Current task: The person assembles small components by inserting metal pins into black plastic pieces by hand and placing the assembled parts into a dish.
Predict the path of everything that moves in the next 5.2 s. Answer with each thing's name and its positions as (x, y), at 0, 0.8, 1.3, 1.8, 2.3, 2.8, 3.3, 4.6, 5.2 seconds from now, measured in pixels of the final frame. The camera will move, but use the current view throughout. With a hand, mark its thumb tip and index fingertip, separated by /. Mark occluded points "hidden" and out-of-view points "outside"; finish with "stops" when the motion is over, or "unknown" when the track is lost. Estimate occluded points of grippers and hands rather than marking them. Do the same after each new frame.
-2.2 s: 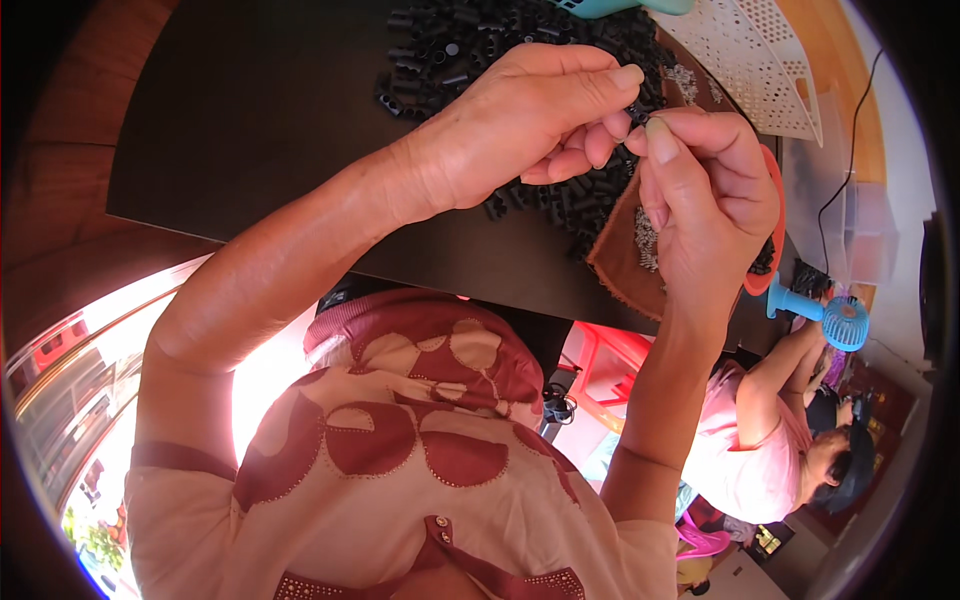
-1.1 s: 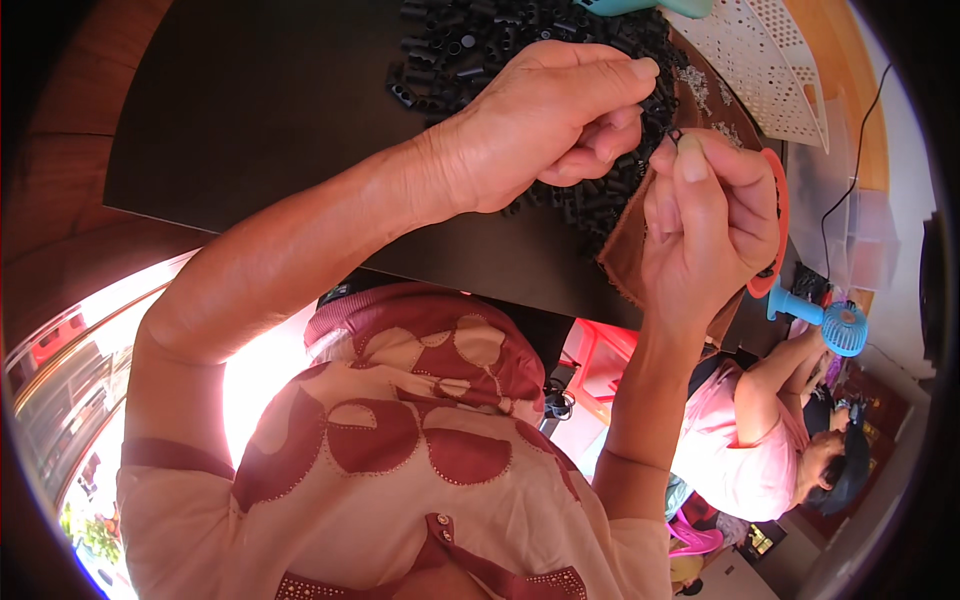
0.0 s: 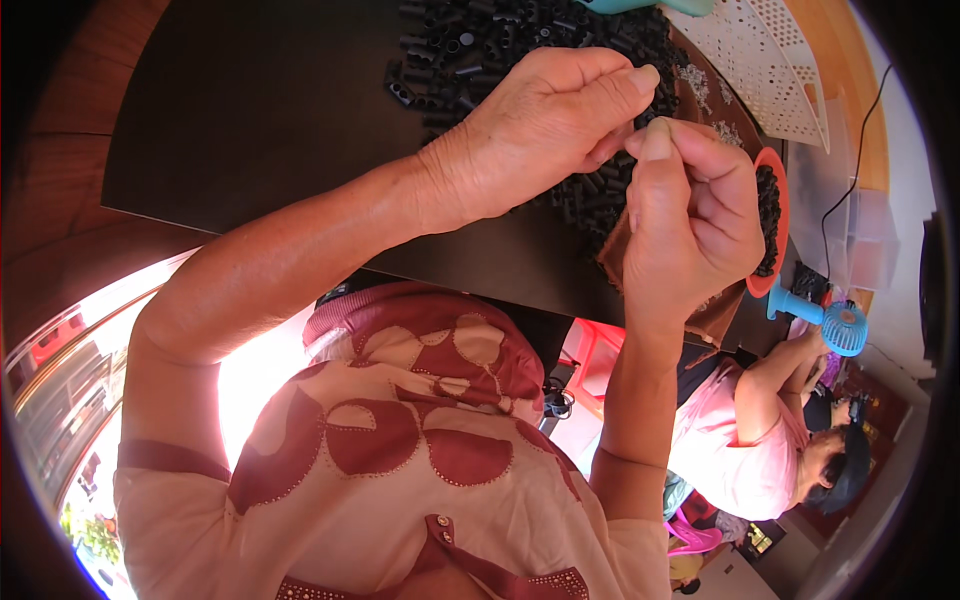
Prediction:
black plastic housing: hidden (649, 111) (659, 133) (657, 145) (662, 157) (658, 171) hidden hidden hidden
left hand: (660, 77)/(624, 132) (654, 63)/(625, 122) (660, 78)/(638, 140) (677, 99)/(638, 153) (681, 111)/(644, 161) (684, 122)/(636, 173) (698, 153)/(620, 189) outside/(570, 19) outside/(576, 17)
right hand: (648, 135)/(666, 133) (652, 131)/(670, 123) (651, 157)/(674, 149) (648, 174)/(665, 169) (646, 181)/(666, 176) (631, 181)/(659, 149) (612, 190)/(668, 185) (632, 123)/(626, 111) (638, 99)/(628, 76)

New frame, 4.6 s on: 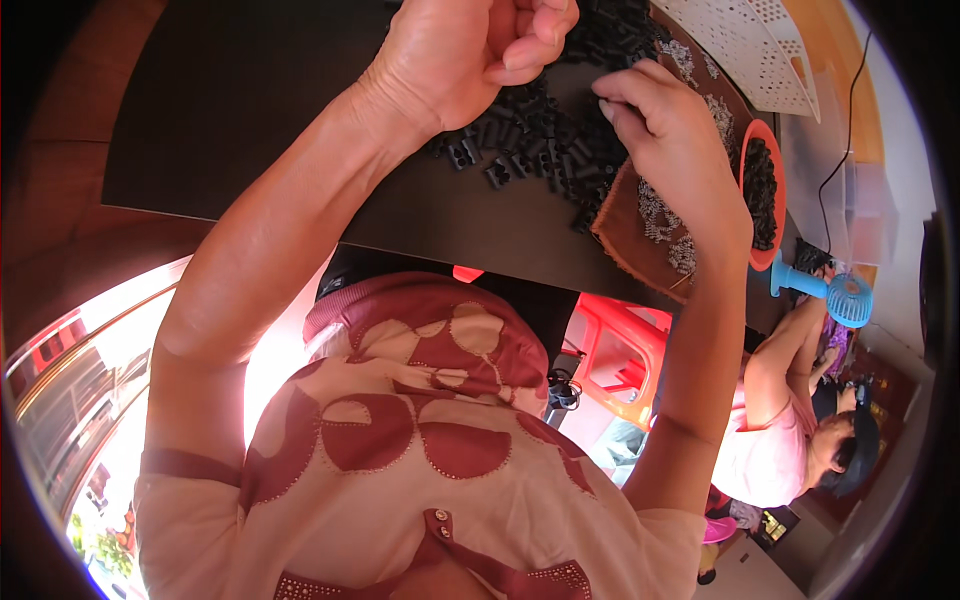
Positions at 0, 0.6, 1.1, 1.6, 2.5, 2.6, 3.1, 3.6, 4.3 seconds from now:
black plastic housing: hidden hidden hidden (587, 74) (646, 73) (645, 74) (640, 77) (635, 72) (619, 46)
left hand: outside outside outside outside (634, 24)/(619, 73) (643, 52)/(629, 85) (627, 56)/(612, 98) (631, 38)/(616, 79) outside/(591, 44)
right hand: (617, 101)/(610, 89) (621, 76)/(610, 54) (623, 80)/(617, 62) (590, 79)/(592, 64) (634, 95)/(651, 55) (630, 88)/(645, 51) (640, 103)/(650, 73) (714, 201)/(716, 193) (711, 118)/(709, 102)

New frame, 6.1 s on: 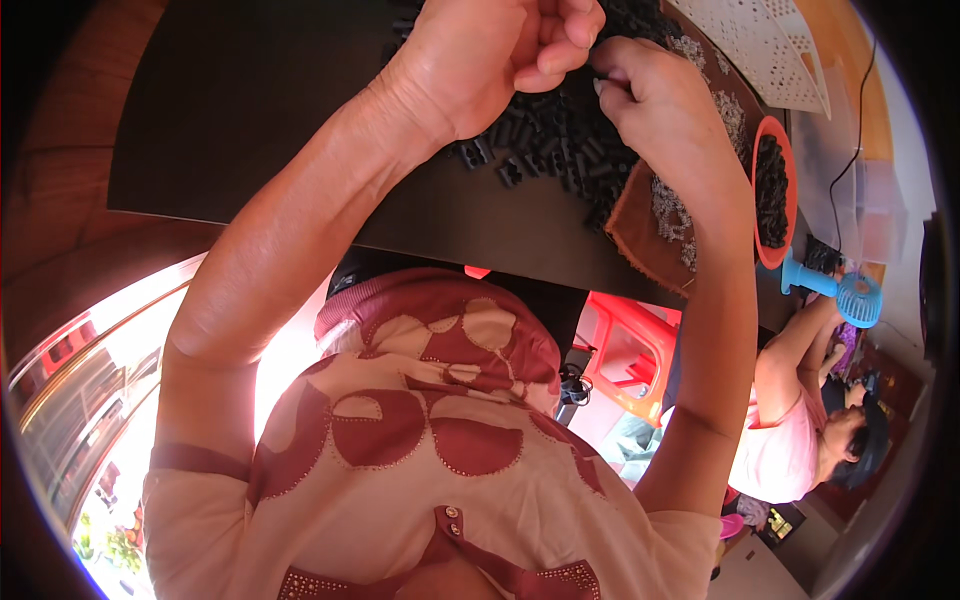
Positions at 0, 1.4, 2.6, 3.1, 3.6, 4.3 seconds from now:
black plastic housing: hidden (653, 72) (654, 104) (653, 118) (652, 126) (659, 136)
small black plastic insert: hidden (654, 85) (656, 123) (651, 132) (650, 137) (654, 154)
left hand: outside (650, 28)/(633, 96) (678, 52)/(640, 111) (682, 52)/(638, 126) (679, 56)/(623, 131) (656, 51)/(607, 131)
right hand: (608, 78)/(603, 56) (671, 91)/(677, 81) (639, 127)/(671, 103) (617, 133)/(653, 80) (613, 139)/(659, 113) (620, 151)/(672, 132)

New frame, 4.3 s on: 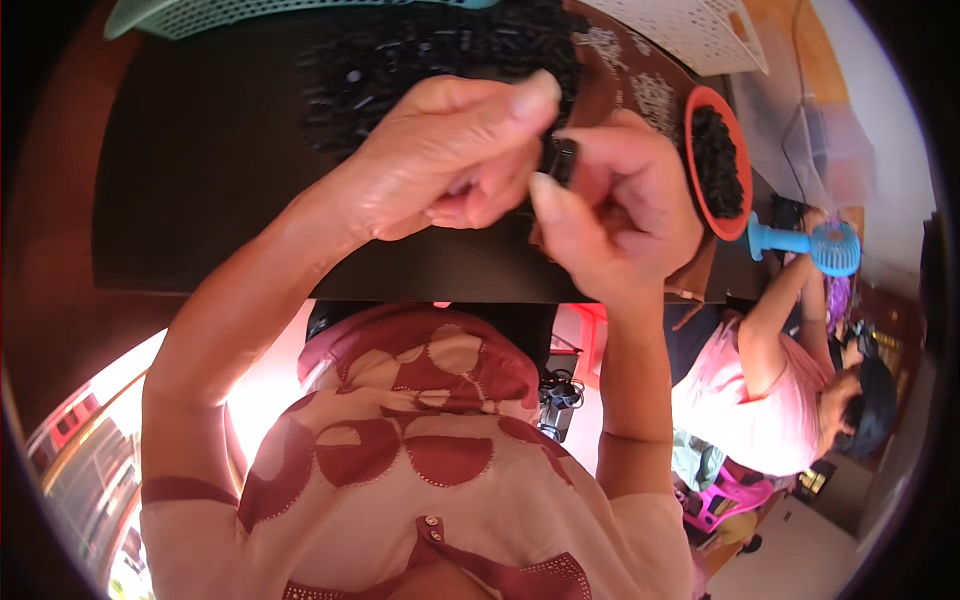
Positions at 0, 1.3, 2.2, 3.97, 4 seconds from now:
left hand: (539, 74)/(506, 165) outside/(442, 15) outside/(441, 30) (456, 52)/(467, 92) (453, 55)/(464, 92)
right hand: (522, 182)/(572, 151) (556, 103)/(557, 86) (529, 124)/(525, 101) (683, 167)/(682, 159) (677, 177)/(675, 171)

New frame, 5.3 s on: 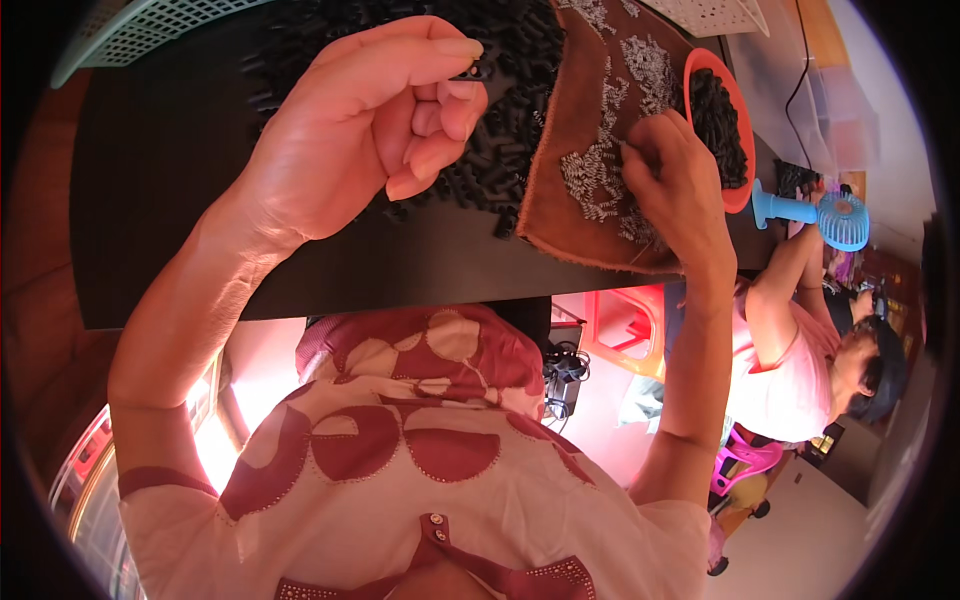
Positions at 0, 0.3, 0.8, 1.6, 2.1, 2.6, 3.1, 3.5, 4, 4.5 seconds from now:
black plastic housing: (473, 70) (472, 65) (511, 78) (486, 12) (470, 11) (454, 11) (492, 61) (506, 72) (518, 88) (509, 84)
small black plastic insert: hidden hidden hidden hidden hidden hidden (563, 73) (543, 82) (536, 94) (521, 86)
left hand: (455, 33)/(456, 80) (459, 32)/(450, 78) (488, 34)/(485, 90) outside/(471, 42) outside/(404, 1) outside/(439, 42) (468, 15)/(469, 88) (482, 22)/(461, 114) (490, 36)/(481, 116) (489, 34)/(482, 108)
right hand: (635, 147)/(640, 140) (636, 124)/(642, 118) (554, 55)/(530, 1) (486, 40)/(493, 33) (498, 52)/(498, 38) (521, 75)/(507, 56) (575, 95)/(583, 61) (567, 99)/(576, 87) (547, 108)/(569, 98) (540, 99)/(545, 83)

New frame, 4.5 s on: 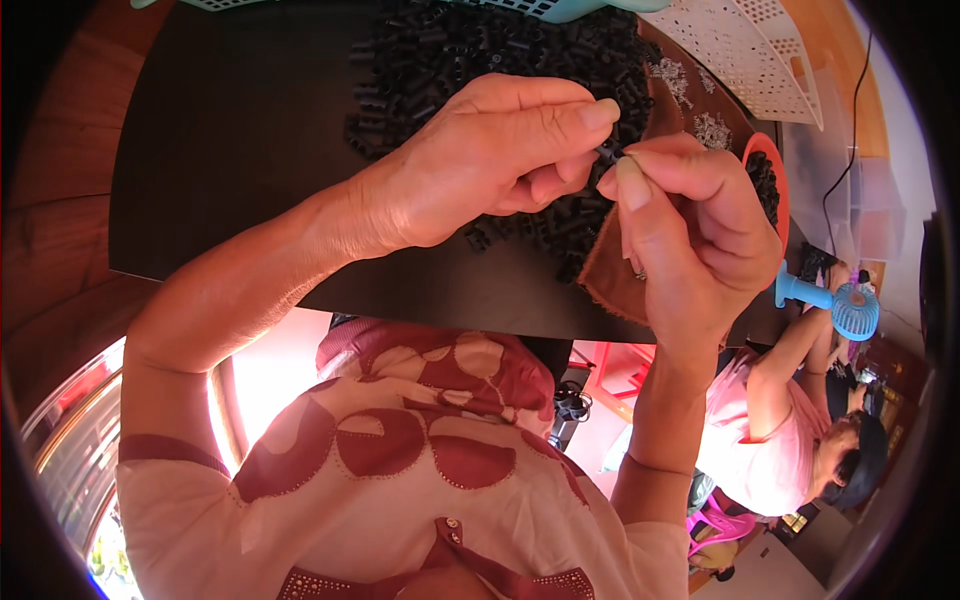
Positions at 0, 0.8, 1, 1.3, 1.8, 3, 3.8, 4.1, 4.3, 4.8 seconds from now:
red dish of black parts: (766, 192) (766, 192) (766, 192) (766, 192) (766, 192) (766, 192) (767, 221) (758, 200) (759, 205) (815, 62)
black plastic housing: (607, 151) (619, 191) (625, 196) (619, 218) (611, 235) hidden hidden hidden hidden hidden
small black plastic insert: (619, 157) (624, 204) (630, 213) (617, 232) (608, 246) hidden hidden hidden hidden hidden
left hand: (602, 103)/(579, 165) (628, 145)/(606, 201) (636, 140)/(614, 201) (641, 161)/(603, 220) (646, 172)/(579, 249) (636, 433)/(654, 401) (571, 273)/(522, 259) (541, 100)/(485, 112) (532, 90)/(483, 105) (515, 114)/(471, 126)
right hand: (631, 172)/(641, 162) (612, 225)/(640, 209) (609, 227)/(642, 214) (607, 222)/(652, 166) (566, 246)/(617, 217) (495, 265)/(514, 238) (745, 299)/(760, 280) (741, 258)/(749, 257) (746, 263)/(748, 265) (843, 156)/(847, 163)

